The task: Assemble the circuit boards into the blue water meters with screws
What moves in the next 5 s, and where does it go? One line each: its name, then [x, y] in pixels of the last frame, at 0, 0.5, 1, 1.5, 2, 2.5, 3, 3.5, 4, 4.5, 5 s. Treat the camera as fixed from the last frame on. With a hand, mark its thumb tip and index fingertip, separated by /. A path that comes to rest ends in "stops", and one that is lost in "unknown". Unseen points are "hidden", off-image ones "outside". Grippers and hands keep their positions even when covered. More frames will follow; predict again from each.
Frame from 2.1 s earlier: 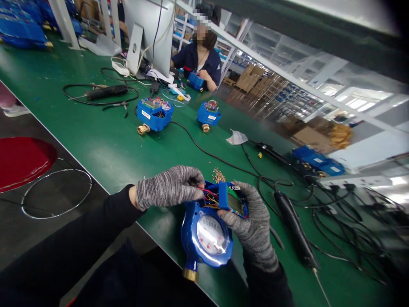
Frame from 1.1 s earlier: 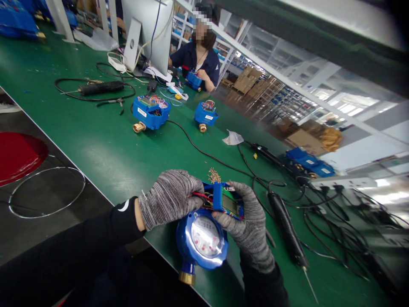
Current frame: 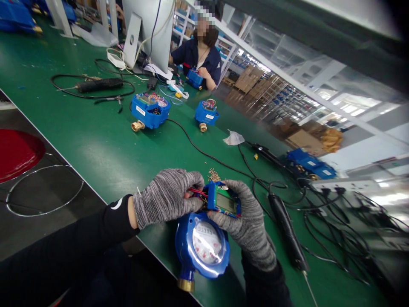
circuit board with LCD in blue frame: [224, 200] [222, 202] [218, 201] [217, 200] [218, 201] [218, 203] [216, 202] [219, 203] [215, 201] [218, 204] [218, 207]
left hand: [201, 200]/[201, 189] [201, 197]/[201, 196] [197, 198]/[198, 193] [202, 205]/[204, 177] [221, 214]/[214, 185] [214, 213]/[209, 185] [214, 213]/[208, 185] [215, 214]/[208, 184] [215, 215]/[211, 185] [217, 218]/[212, 185] [210, 226]/[210, 185]
right hand: [208, 212]/[224, 184] [205, 213]/[221, 186] [202, 214]/[216, 184] [200, 213]/[214, 184] [200, 217]/[215, 185] [246, 222]/[246, 198] [230, 242]/[241, 218] [237, 229]/[242, 211] [227, 228]/[218, 215] [218, 220]/[223, 194] [218, 217]/[222, 192]

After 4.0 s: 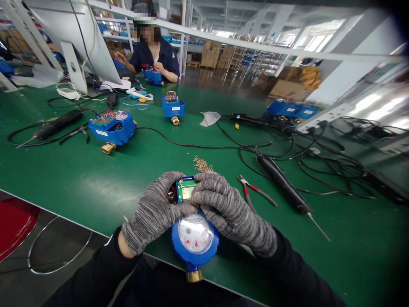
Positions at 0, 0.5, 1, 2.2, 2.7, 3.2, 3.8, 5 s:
blue water meter with dial: [194, 230] [190, 232] [190, 236] [190, 237] [200, 239] [201, 235] [203, 232] [198, 241]
circuit board with LCD in blue frame: [189, 190] [193, 191] [194, 195] [195, 195] [197, 194] [197, 193] [199, 192] [195, 193]
black electric screwdriver: [283, 183] [283, 183] [283, 183] [283, 183] [302, 173] [329, 158] [271, 141] [373, 180]
left hand: [194, 202]/[185, 176] [195, 205]/[185, 177] [189, 215]/[183, 177] [174, 215]/[181, 199] [186, 219]/[201, 202] [183, 220]/[196, 199] [185, 216]/[197, 200] [198, 210]/[201, 204]
right hand: [204, 211]/[191, 203] [197, 207]/[192, 182] [194, 204]/[193, 179] [194, 205]/[192, 180] [248, 178]/[253, 156] [323, 153]/[308, 149] [273, 121]/[274, 129] unknown

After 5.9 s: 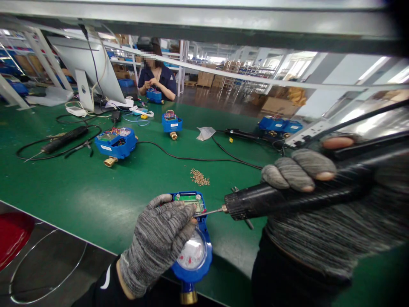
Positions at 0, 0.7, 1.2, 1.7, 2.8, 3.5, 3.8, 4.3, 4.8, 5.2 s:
blue water meter with dial: [192, 247] [193, 246] [194, 246] [195, 246] [188, 223] stops
black electric screwdriver: [320, 188] [319, 161] [284, 138] hidden [216, 140] [216, 138] [215, 139] [228, 132] [229, 131] [237, 128]
left hand: [191, 219]/[196, 211] [193, 225]/[194, 207] [193, 227]/[195, 210] [197, 227]/[195, 210] [160, 189]/[164, 179] [159, 155]/[159, 155] [167, 159]/[165, 158] [176, 168]/[175, 163] [175, 167]/[175, 166] [170, 176]/[173, 160]

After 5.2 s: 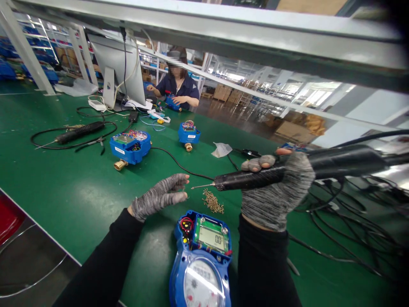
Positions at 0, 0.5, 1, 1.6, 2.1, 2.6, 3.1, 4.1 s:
blue water meter with dial: [202, 273] [201, 277] [204, 280] [203, 282] [201, 279] [200, 280] [201, 280] [206, 281]
black electric screwdriver: [294, 168] [277, 170] [255, 172] [262, 162] [308, 247] outside stops
small brass screw: [192, 188] [188, 197] [182, 212] hidden hidden hidden hidden hidden
left hand: [187, 202]/[191, 180] [184, 254]/[210, 227] [181, 258]/[208, 230] [185, 258]/[209, 231] [179, 232]/[183, 218] [188, 231]/[195, 225] [191, 218]/[191, 214] [190, 234]/[197, 229]

